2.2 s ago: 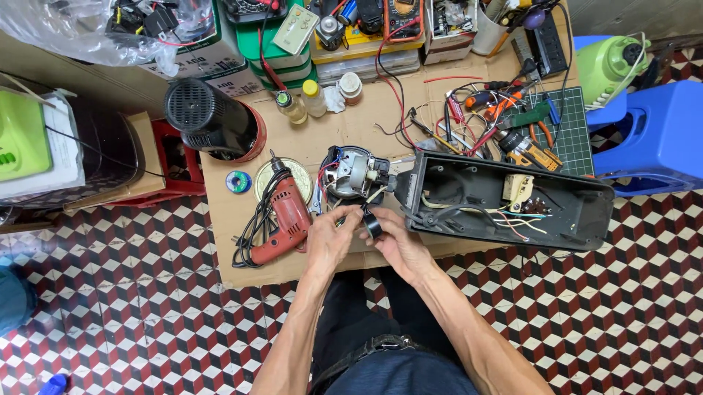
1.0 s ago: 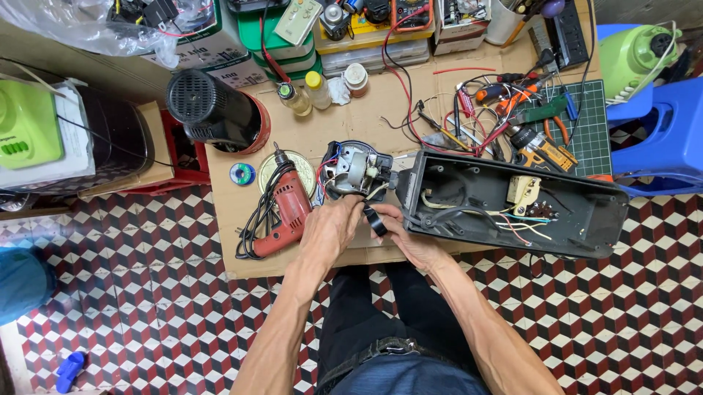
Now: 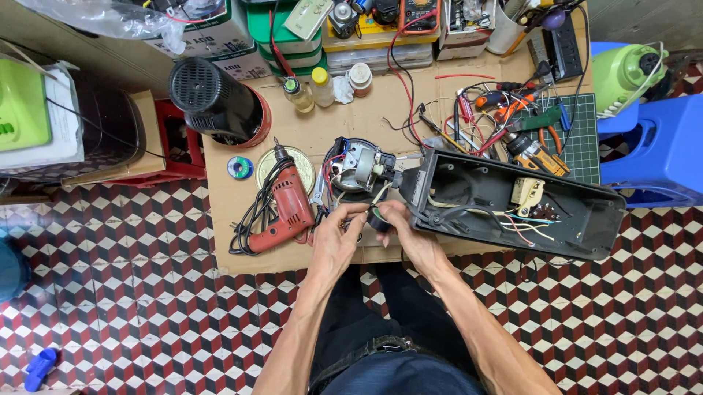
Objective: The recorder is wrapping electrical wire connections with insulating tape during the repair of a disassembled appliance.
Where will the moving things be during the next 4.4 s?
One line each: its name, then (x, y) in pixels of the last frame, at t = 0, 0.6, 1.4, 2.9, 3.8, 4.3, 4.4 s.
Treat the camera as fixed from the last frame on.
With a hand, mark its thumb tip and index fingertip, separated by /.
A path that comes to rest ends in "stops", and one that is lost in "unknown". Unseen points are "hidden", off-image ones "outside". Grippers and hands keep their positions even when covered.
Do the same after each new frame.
black insulating tape roll: (378, 219) (353, 199) (368, 211) (377, 217) (360, 202) (366, 215) (370, 215)
bundle of coloured motor wires: (368, 208) (367, 214) (367, 213) (371, 207) (369, 206) (365, 223) (364, 223)
left hand: (362, 216)/(365, 208) (358, 209)/(369, 221) (367, 223)/(363, 201) (365, 210)/(366, 210) (365, 214)/(371, 219) (353, 211)/(373, 228) (356, 211)/(371, 228)
right hand: (386, 208)/(376, 215) (382, 196)/(368, 213) (383, 223)/(384, 201) (381, 228)/(379, 203) (381, 201)/(365, 204) (383, 230)/(379, 205) (377, 229)/(370, 205)

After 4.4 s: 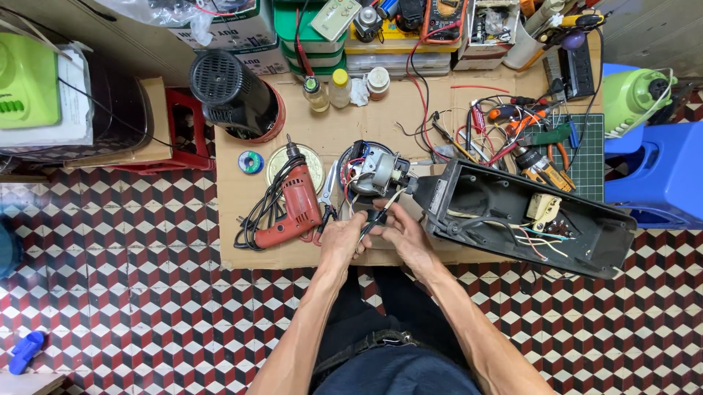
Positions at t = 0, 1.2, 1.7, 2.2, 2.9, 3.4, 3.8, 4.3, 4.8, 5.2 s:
black insulating tape roll: (376, 217) (364, 207) (377, 222) (385, 225) (357, 199) (372, 225) (375, 222) (354, 210) (375, 225) (359, 210)
bundle of coloured motor wires: (369, 225) (365, 224) (367, 221) (367, 221) (348, 230) (364, 214) (360, 217) (354, 227) (368, 212) (353, 218)
left hand: (361, 213)/(375, 231) (367, 233)/(358, 218) (368, 228)/(364, 212) (367, 226)/(363, 222) (359, 224)/(353, 220) (360, 223)/(360, 213) (357, 223)/(358, 216) (363, 227)/(353, 220) (359, 224)/(360, 214) (355, 223)/(351, 218)
right hand: (382, 232)/(375, 207) (387, 223)/(379, 207) (387, 237)/(386, 209) (385, 239)/(389, 227) (361, 214)/(366, 194) (377, 236)/(382, 208) (378, 238)/(385, 225) (363, 212)/(361, 204) (366, 245)/(368, 223) (362, 225)/(364, 205)

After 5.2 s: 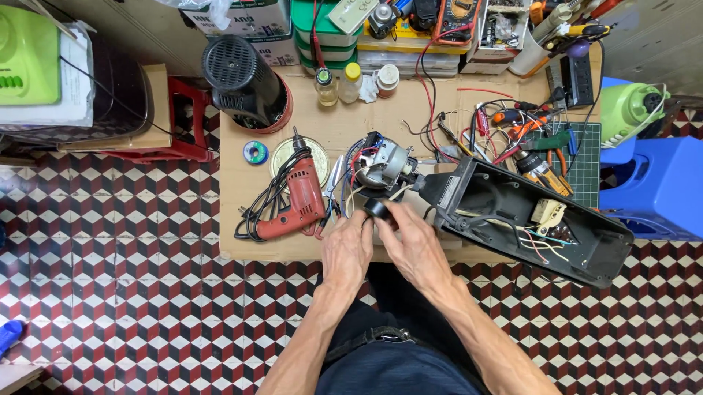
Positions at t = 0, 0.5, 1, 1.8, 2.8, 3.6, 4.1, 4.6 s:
black insulating tape roll: (377, 208) (362, 211) (383, 223) (357, 209) (359, 185) (369, 219) (370, 219) (352, 186)
bundle of coloured motor wires: (368, 216) (361, 220) (377, 209) (358, 217) (345, 199) (371, 205) (365, 203) (343, 206)
left hand: (369, 222)/(365, 217) (366, 221)/(359, 204) (369, 218)/(368, 213) (363, 218)/(355, 202) (357, 216)/(354, 216) (359, 214)/(360, 207) (354, 208)/(356, 203) (350, 211)/(346, 204)
right hand: (379, 223)/(382, 203) (384, 207)/(372, 198) (382, 238)/(384, 229) (372, 205)/(368, 196) (361, 199)/(368, 183) (361, 230)/(363, 223) (361, 232)/(372, 219) (351, 185)/(362, 177)

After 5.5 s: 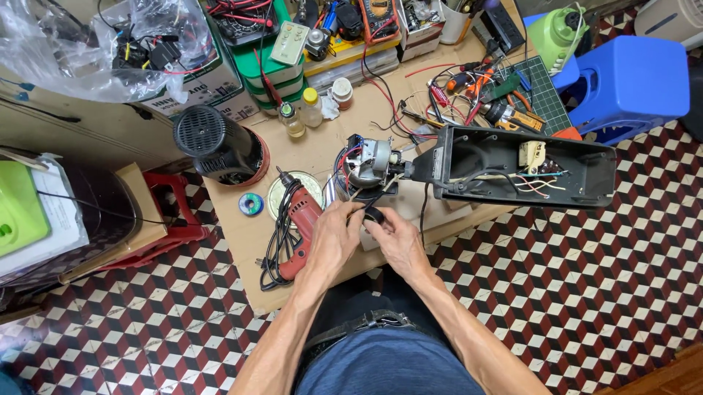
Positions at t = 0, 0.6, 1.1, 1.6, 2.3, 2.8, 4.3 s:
bundle of coloured motor wires: (366, 205) (374, 204) (375, 210) (358, 227) (370, 218) (368, 215) (368, 225)
left hand: (360, 213)/(360, 205) (373, 207)/(375, 213) (367, 221)/(369, 221) (364, 226)/(361, 215) (369, 219)/(358, 202) (359, 214)/(358, 207) (360, 208)/(344, 197)
right hand: (368, 224)/(368, 218) (382, 221)/(376, 219) (388, 219)/(375, 216) (371, 197)/(378, 221) (381, 203)/(378, 210) (381, 205)/(377, 210) (390, 204)/(381, 207)

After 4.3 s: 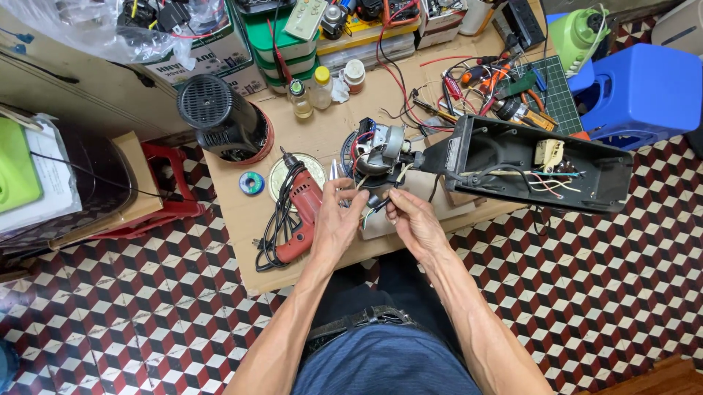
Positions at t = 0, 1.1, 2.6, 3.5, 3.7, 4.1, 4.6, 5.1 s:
black insulating tape roll: (376, 202) (385, 217) (380, 188) (380, 200) stops
bundle of coloured motor wires: (371, 212) (371, 223) (361, 213) (361, 220) stops
left hand: (365, 194)/(349, 182) (391, 231)/(378, 202) (365, 219)/(370, 213) (357, 222)/(357, 210) stops

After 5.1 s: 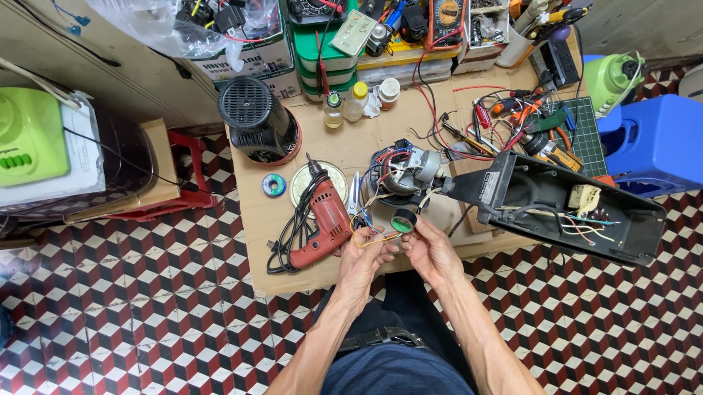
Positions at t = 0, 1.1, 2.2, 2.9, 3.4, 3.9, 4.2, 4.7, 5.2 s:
black insulating tape roll: (403, 221) (422, 228) (421, 228) (420, 229) (418, 228) stops
left hand: (380, 237)/(381, 230) (391, 243)/(392, 236) (384, 227)/(388, 227) (379, 240)/(385, 232) (398, 248)/(401, 235) (387, 242)/(398, 235) (373, 221)/(351, 203) (371, 209)/(365, 201) (376, 183)/(378, 176)

